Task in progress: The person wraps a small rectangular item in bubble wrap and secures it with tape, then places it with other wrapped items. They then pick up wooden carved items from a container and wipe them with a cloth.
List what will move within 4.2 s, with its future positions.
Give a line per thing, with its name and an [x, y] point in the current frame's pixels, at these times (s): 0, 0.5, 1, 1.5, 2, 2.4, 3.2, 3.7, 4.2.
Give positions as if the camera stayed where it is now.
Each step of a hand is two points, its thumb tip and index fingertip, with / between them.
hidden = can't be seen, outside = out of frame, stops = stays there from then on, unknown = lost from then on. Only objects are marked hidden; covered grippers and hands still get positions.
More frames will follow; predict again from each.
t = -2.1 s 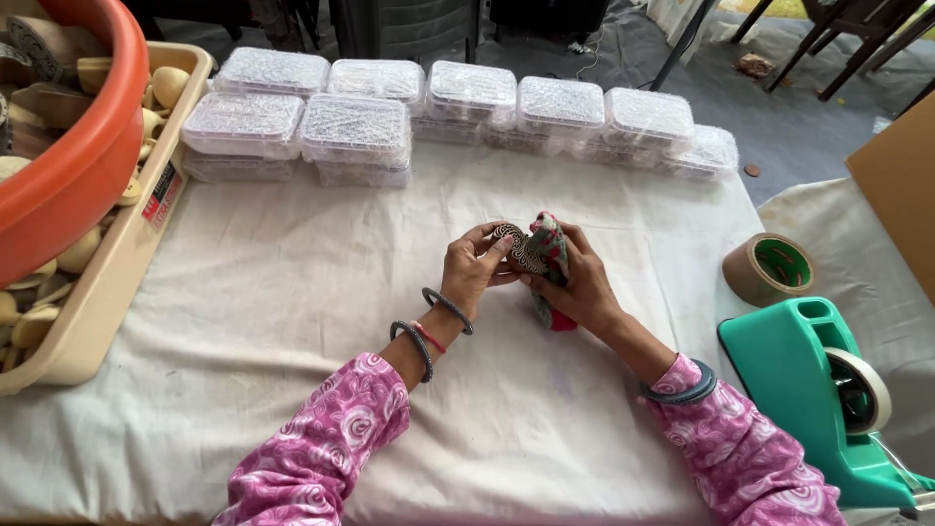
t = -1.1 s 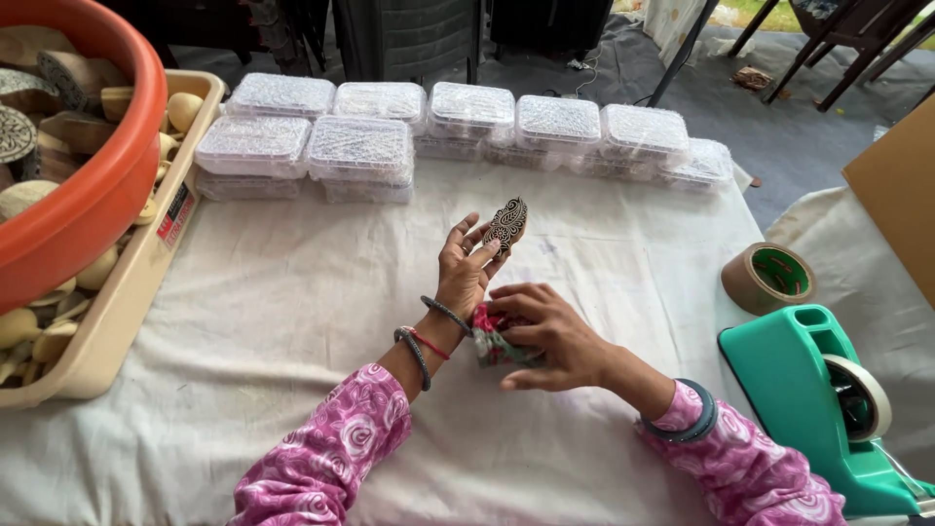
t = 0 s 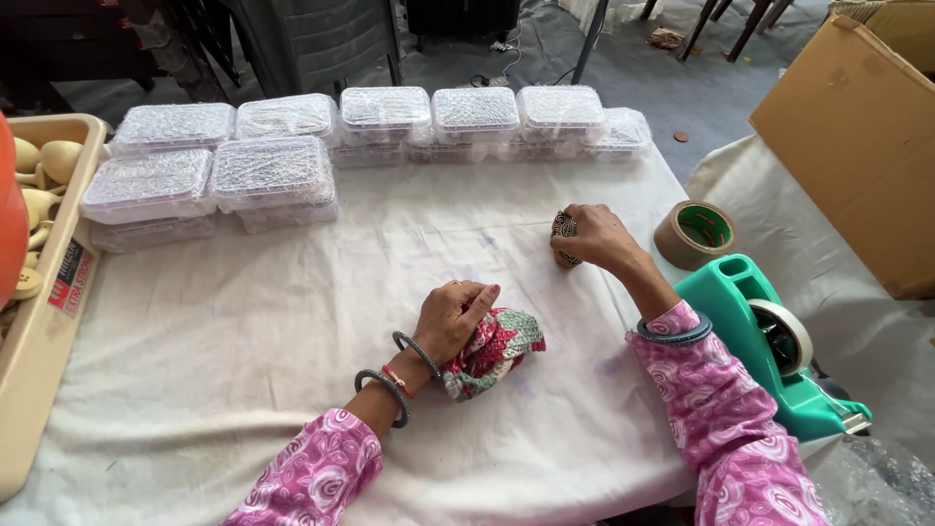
paisley-shaped carved wooden block: outside outside outside outside [255, 193] [455, 288] [461, 274] [475, 291] [470, 284]
red and green patterned cloth: [494, 352] [473, 349] [477, 309] [474, 313] [464, 303] [524, 257] [465, 299] [483, 278] [493, 276]
left hand: [496, 289]/[490, 299] [477, 281]/[471, 278] [285, 192]/[252, 159] outside [239, 157]/[213, 162] [460, 270]/[447, 256] [469, 298]/[448, 227] [486, 307]/[456, 232] [490, 305]/[441, 223]
right hand: [557, 243]/[567, 227] [467, 383]/[435, 300] [470, 281]/[459, 252] [466, 291]/[460, 262] [462, 312]/[454, 274] [514, 243]/[523, 213] [477, 308]/[454, 291] [496, 274]/[478, 254] [500, 273]/[485, 250]

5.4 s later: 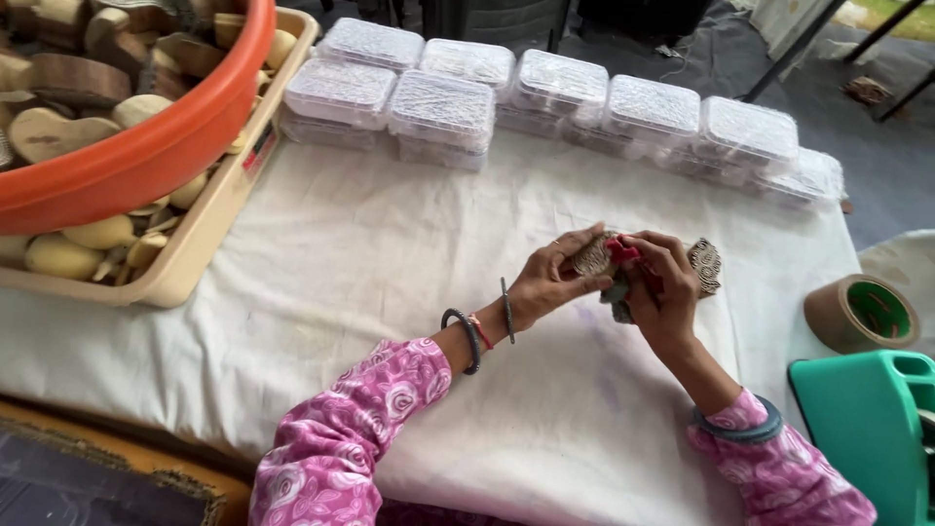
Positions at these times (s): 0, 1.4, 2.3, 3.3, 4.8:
paisley-shaped carved wooden block: [592, 257] [608, 245] [596, 252] [596, 272] [594, 243]
red and green patterned cloth: [624, 275] [637, 276] [621, 290] [617, 295] [608, 293]
left hand: [607, 288]/[605, 228] [591, 253]/[594, 239] [581, 245]/[582, 247] [593, 263]/[605, 243] [584, 243]/[601, 262]
right hand: [631, 265]/[629, 239] [635, 249]/[642, 226] [618, 266]/[618, 240] [626, 254]/[621, 242] [593, 283]/[623, 234]

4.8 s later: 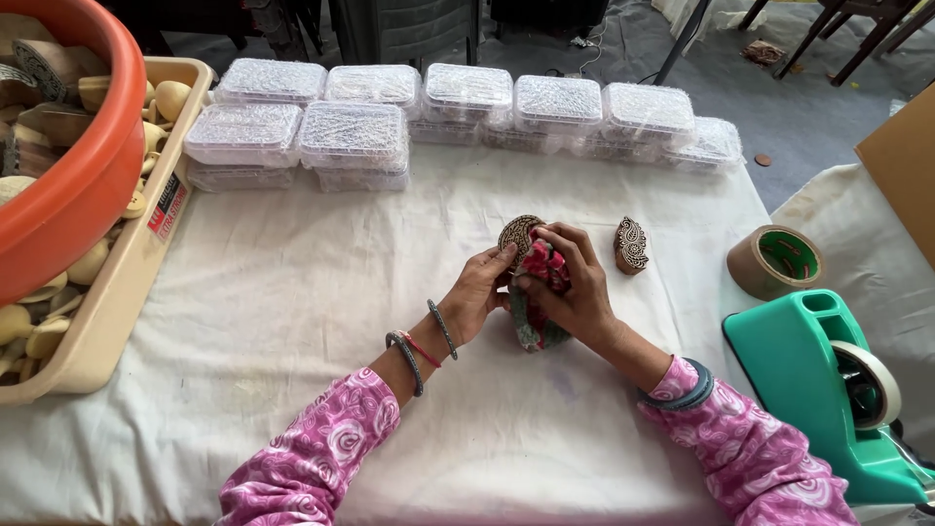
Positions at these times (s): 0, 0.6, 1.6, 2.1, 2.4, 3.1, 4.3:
paisley-shaped carved wooden block: [519, 240] [515, 248] [506, 248] [496, 250] [504, 255] [482, 243] [469, 229]
red and green patterned cloth: [538, 286] [542, 290] [525, 291] [517, 294] [528, 279] [524, 292] [505, 259]
left hand: [509, 241]/[530, 256] [517, 247]/[528, 242] [497, 224]/[508, 210] [481, 223]/[512, 225] [486, 226]/[517, 233] [459, 212]/[496, 216] [475, 222]/[475, 202]
right hand: [523, 279]/[539, 227] [526, 288]/[536, 242] [529, 283]/[522, 238] [527, 289]/[512, 260] [538, 269]/[520, 234] [519, 311]/[481, 287] [495, 243]/[501, 212]

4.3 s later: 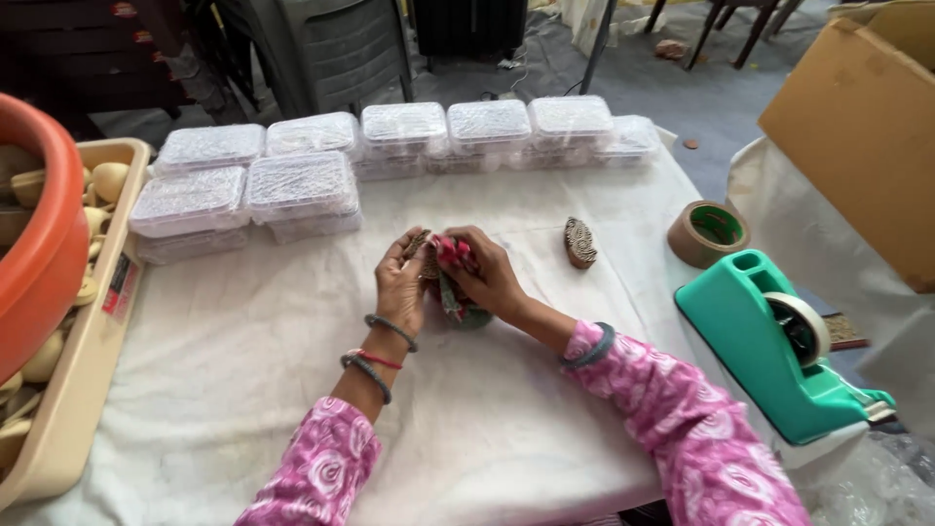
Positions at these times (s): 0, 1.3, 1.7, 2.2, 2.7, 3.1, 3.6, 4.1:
paisley-shaped carved wooden block: [421, 254] [431, 258] [430, 251] [435, 248] [438, 250] [443, 256] [435, 249] [426, 256]
red and green patterned cloth: [457, 278] [447, 279] [462, 270] [466, 271] [465, 267] [482, 272] [459, 272] [475, 269]
left hand: [424, 247]/[422, 228] [408, 246]/[433, 230] [392, 245]/[423, 225] [411, 254]/[407, 215] [408, 250]/[409, 218] [417, 244]/[434, 224] [397, 239]/[425, 233] [406, 240]/[422, 232]
right hand: [445, 264]/[445, 234] [452, 288]/[432, 243] [454, 302]/[426, 280] [447, 303]/[424, 277] [447, 303]/[419, 277] [477, 238]/[468, 239] [454, 293]/[429, 272] [471, 249]/[474, 220]

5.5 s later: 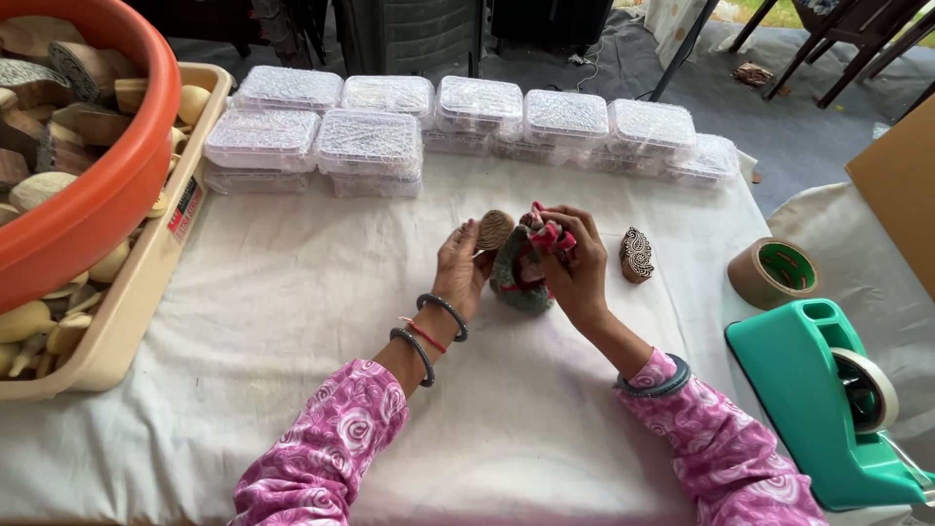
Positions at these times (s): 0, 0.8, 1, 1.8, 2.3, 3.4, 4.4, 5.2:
paisley-shaped carved wooden block: [494, 232] [500, 226] [497, 225] [500, 228] [517, 229] [504, 246] [522, 260] [605, 250]
red and green patterned cloth: [529, 260] [523, 284] [533, 270] [519, 255] [534, 266] [532, 276] [526, 379] [526, 379]
left hand: [471, 222]/[485, 223] [483, 225]/[514, 234] [482, 228]/[489, 235] [498, 233]/[492, 243] [513, 239]/[501, 247] [511, 245]/[518, 225] [544, 282]/[519, 203] [539, 381]/[556, 316]
right hand: [539, 243]/[545, 215] [503, 306]/[489, 277] [543, 268]/[534, 241] [531, 272]/[510, 240] [536, 257]/[537, 209] [537, 267]/[536, 231] [541, 263]/[535, 224] [625, 239]/[607, 218]

